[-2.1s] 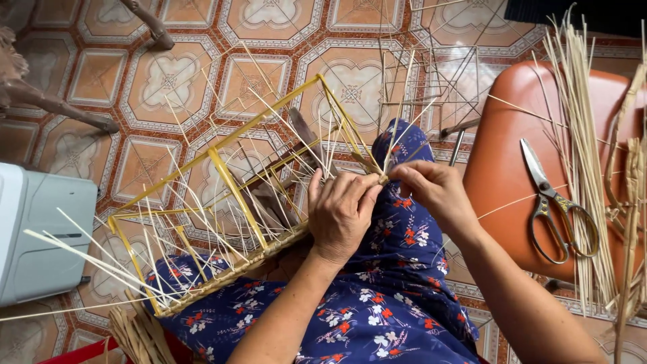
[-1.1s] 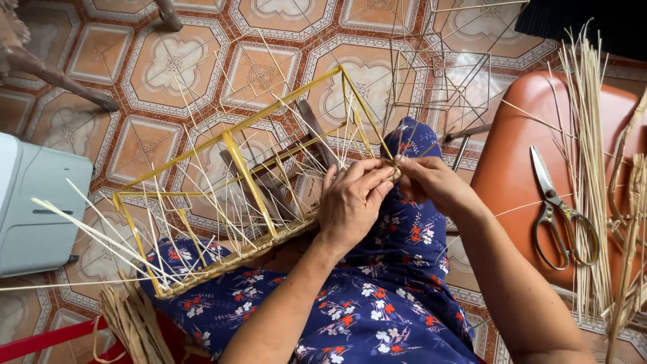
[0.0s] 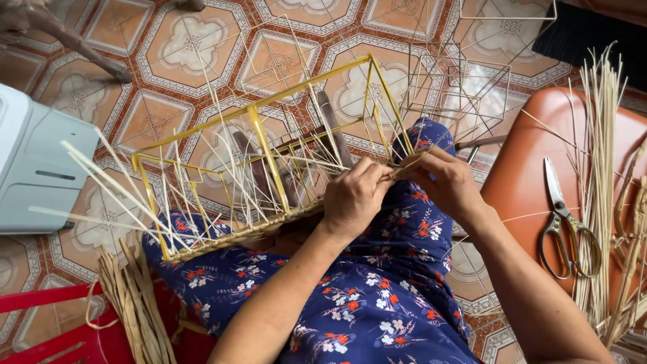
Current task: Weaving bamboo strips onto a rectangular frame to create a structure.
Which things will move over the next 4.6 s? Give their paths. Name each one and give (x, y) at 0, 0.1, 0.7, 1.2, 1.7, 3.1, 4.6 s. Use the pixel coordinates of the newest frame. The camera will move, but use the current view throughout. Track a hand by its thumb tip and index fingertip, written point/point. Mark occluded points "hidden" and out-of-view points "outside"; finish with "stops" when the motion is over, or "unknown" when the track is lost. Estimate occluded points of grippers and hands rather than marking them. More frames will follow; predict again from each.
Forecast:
yellow rectangular frame with bamboo strips: (271, 162) (271, 164) (267, 164) (249, 171) (245, 176) (257, 167) hidden
left hand: (392, 181)/(385, 176) (390, 186)/(388, 171) (321, 214)/(311, 198) (296, 226)/(279, 204) (218, 285)/(198, 288) (208, 245)/(203, 238) (283, 324)/(291, 327)
right hand: (407, 176)/(402, 165) (410, 176)/(406, 165) (368, 195)/(369, 174) (373, 196)/(370, 175) (267, 242)/(256, 212) (277, 227)/(282, 212) unknown

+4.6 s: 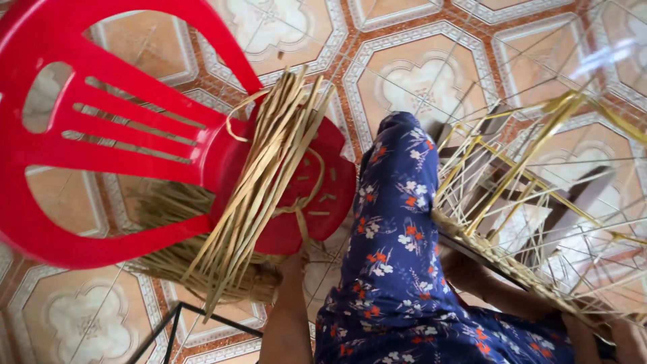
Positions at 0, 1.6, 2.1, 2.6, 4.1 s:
yellow rectangular frame with bamboo strips: hidden (631, 215) outside outside outside
thick tied bundle of dried strips: (192, 233) (184, 254) outside hidden (444, 339)
left hand: (302, 247)/(303, 254) (189, 311)/(189, 332) outside unknown

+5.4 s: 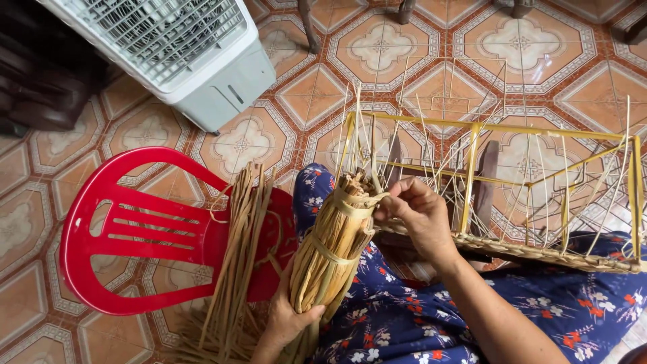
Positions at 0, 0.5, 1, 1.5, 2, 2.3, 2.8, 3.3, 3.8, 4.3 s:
thick tied bundle of dried strips: (326, 263) (332, 260) (328, 266) (309, 252) (323, 262) (336, 228) (348, 216) (347, 216) (346, 215) (332, 215)
dried binding strip: (369, 200) (401, 173) (523, 132) (581, 273) (524, 293) (524, 293) hidden hidden hidden hidden
left hand: (323, 307)/(296, 254) (322, 301)/(294, 255) (333, 310)/(288, 256) (311, 294)/(300, 253) (292, 325)/(301, 262) (336, 309)/(285, 223) (354, 261)/(296, 223) (358, 265)/(298, 227) (354, 260)/(291, 225) (333, 265)/(273, 226)
right hand: (390, 198)/(391, 197) (426, 165)/(424, 166) (560, 100)/(563, 106) (457, 266)/(450, 249) (343, 294)/(330, 253) (344, 257)/(349, 226) (383, 230)/(397, 220) (386, 222)/(391, 220) (464, 214)/(475, 208) (390, 227)/(400, 218)

